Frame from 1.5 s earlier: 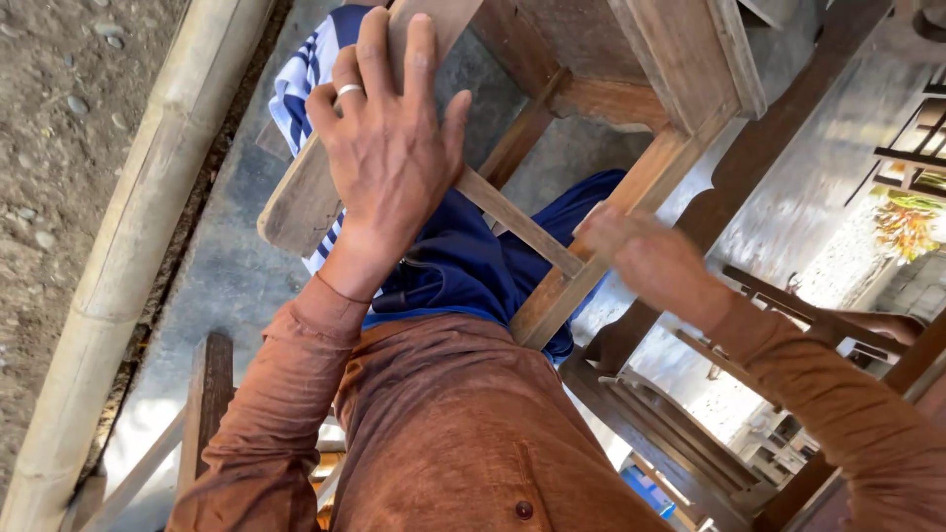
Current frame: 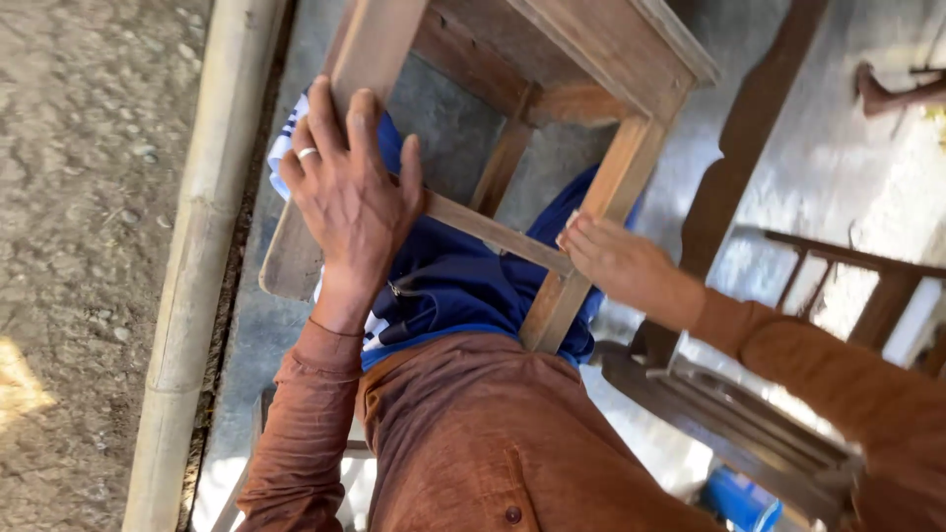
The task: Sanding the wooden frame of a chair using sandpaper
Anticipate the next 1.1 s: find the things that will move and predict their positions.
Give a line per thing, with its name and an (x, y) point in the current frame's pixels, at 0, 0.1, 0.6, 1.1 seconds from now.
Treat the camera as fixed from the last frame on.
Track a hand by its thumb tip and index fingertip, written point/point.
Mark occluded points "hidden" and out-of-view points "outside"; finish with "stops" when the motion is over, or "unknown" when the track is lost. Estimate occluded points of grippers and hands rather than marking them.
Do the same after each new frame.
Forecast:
folded reddish sandpaper: (569, 228) (589, 196) (578, 213) (611, 198)
left hand: (412, 139)/(363, 95) (411, 144)/(370, 108) (413, 144)/(366, 101) (453, 191)/(463, 175)
right hand: (582, 247)/(565, 231) (620, 215)/(584, 206) (601, 226)/(574, 218) (616, 221)/(613, 203)

